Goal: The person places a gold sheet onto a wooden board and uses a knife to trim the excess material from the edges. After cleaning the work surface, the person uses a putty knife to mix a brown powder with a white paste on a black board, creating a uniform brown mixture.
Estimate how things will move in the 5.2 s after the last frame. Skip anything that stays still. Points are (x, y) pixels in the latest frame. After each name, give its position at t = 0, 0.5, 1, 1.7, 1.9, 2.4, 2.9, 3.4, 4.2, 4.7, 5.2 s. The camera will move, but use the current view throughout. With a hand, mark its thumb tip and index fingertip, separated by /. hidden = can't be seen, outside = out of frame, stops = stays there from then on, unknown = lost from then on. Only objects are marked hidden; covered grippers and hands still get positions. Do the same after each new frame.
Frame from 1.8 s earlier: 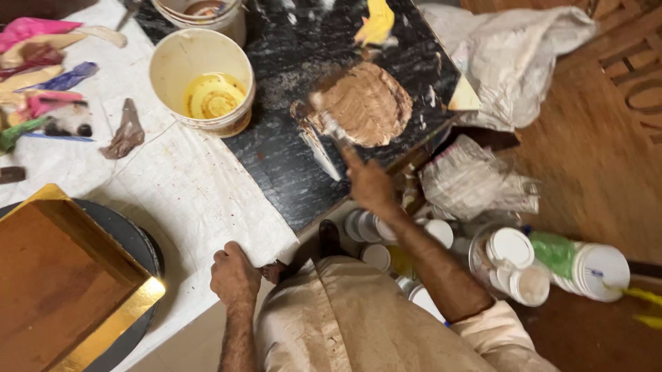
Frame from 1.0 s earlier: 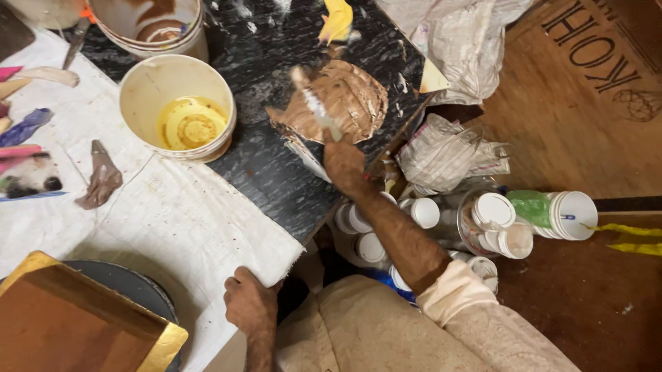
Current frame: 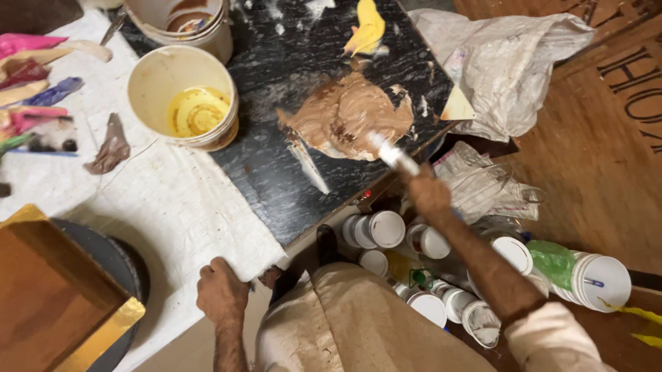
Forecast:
palette knife with blue handle: (396, 157) (364, 164) (381, 150) (378, 199) (423, 148) (411, 125) (392, 127) (379, 130) (369, 134) (413, 155) (338, 198)
left hand: (243, 282)/(225, 271) (232, 278)/(221, 272) (228, 282)/(220, 275) (238, 278)/(220, 267) (241, 279)/(219, 269) (239, 277)/(219, 269) (227, 277)/(220, 271) (250, 286)/(219, 274) (235, 280)/(221, 275) (240, 276)/(220, 268) (233, 277)/(219, 272)
right hand: (413, 186)/(398, 163) (391, 199)/(377, 172) (383, 185)/(382, 167) (390, 205)/(379, 201) (438, 176)/(435, 160) (414, 172)/(415, 133) (388, 160)/(388, 135) (383, 154)/(383, 143) (374, 167)/(370, 151) (427, 166)/(420, 157) (341, 224)/(352, 197)

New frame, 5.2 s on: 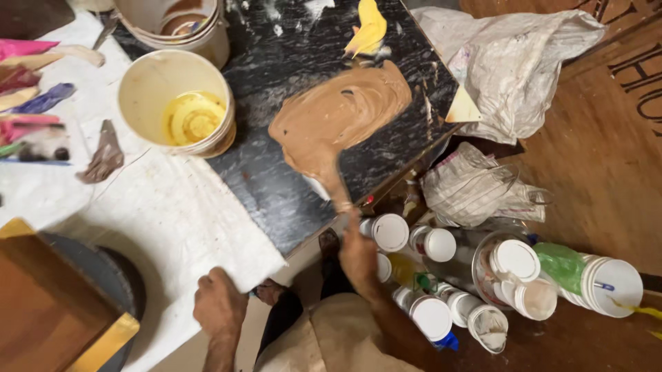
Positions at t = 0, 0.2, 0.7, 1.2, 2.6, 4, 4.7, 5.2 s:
palette knife with blue handle: (342, 202) (311, 206) (402, 153) (383, 142) (373, 135) (410, 143) (329, 219) (414, 148)
right hand: (346, 228)/(357, 201) (313, 220)/(315, 196) (422, 187)/(415, 163) (401, 167)/(402, 150) (391, 171)/(388, 146) (418, 187)/(413, 152) (342, 231)/(335, 210) (423, 184)/(421, 151)

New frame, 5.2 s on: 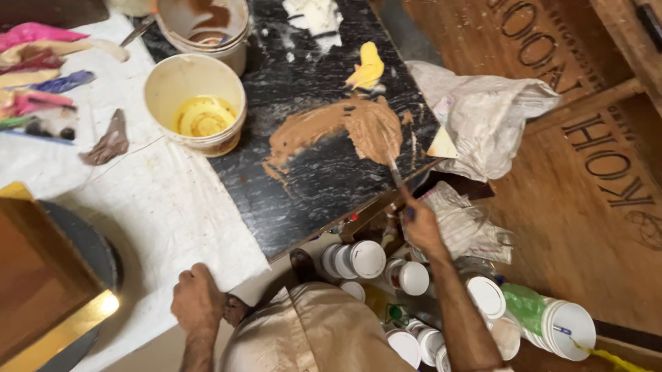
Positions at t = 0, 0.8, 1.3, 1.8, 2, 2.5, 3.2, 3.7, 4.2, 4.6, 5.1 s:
palette knife with blue handle: (396, 174) (313, 234) (333, 190) (361, 188) (311, 210) (296, 207) (319, 222) (268, 218) (323, 231) (436, 176) (388, 189)
white bucket of yellow liquid: (195, 103) (195, 103) (195, 103) (195, 103) (195, 103) (195, 103) (195, 103) (195, 103) (195, 103) (197, 101) (182, 101)
left hand: (209, 285)/(203, 278) (206, 292)/(199, 283) (215, 283)/(201, 274) (211, 289)/(199, 282) (208, 288)/(203, 282) (212, 302)/(200, 289) (223, 281)/(202, 290) (206, 283)/(204, 285) (233, 231)/(218, 234) (181, 136)/(177, 143) (175, 138)/(157, 144)
right hand: (401, 208)/(402, 177) (339, 253)/(334, 226) (348, 226)/(344, 203) (373, 219)/(377, 204) (338, 249)/(339, 225) (323, 238)/(325, 219) (341, 274)/(340, 252) (298, 256)/(295, 234) (347, 251)/(342, 257) (436, 207)/(439, 193) (386, 216)/(400, 200)

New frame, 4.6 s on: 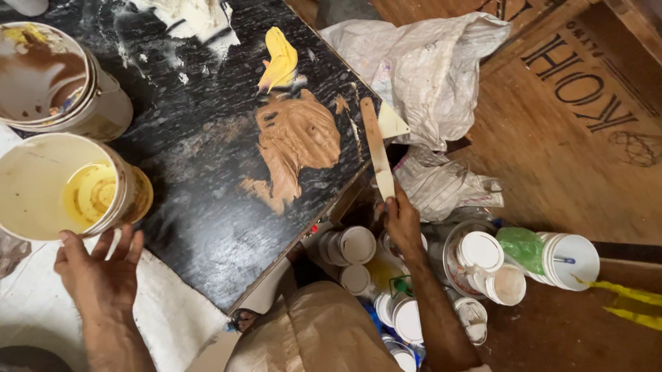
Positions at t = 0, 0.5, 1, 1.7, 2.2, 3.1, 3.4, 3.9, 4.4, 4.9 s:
palette knife with blue handle: (381, 165) (335, 195) (309, 178) (272, 248) (274, 204) (389, 148) (402, 140) (362, 151) (338, 165) (292, 174)
white bucket of yellow liquid: (70, 187) (54, 190) (63, 190) (32, 207) (97, 205) (58, 183) (36, 190) (14, 208) (27, 195) (27, 195)
left hand: (63, 237)/(72, 236) (62, 236)/(48, 247) (74, 232)/(48, 234) (54, 256)/(12, 252) (143, 238)/(88, 241) (90, 218)/(49, 222) (73, 224)/(41, 229) (48, 242)/(26, 253) (187, 345)/(153, 352) (206, 345)/(175, 346)
right hand: (390, 200)/(390, 182) (341, 225)/(351, 203) (334, 223)/(325, 197) (298, 265)/(292, 262) (317, 214)/(295, 192) (424, 164)/(411, 130) (438, 159)/(429, 128) (392, 177)/(380, 152) (357, 187)/(334, 167) (304, 198)/(294, 175)

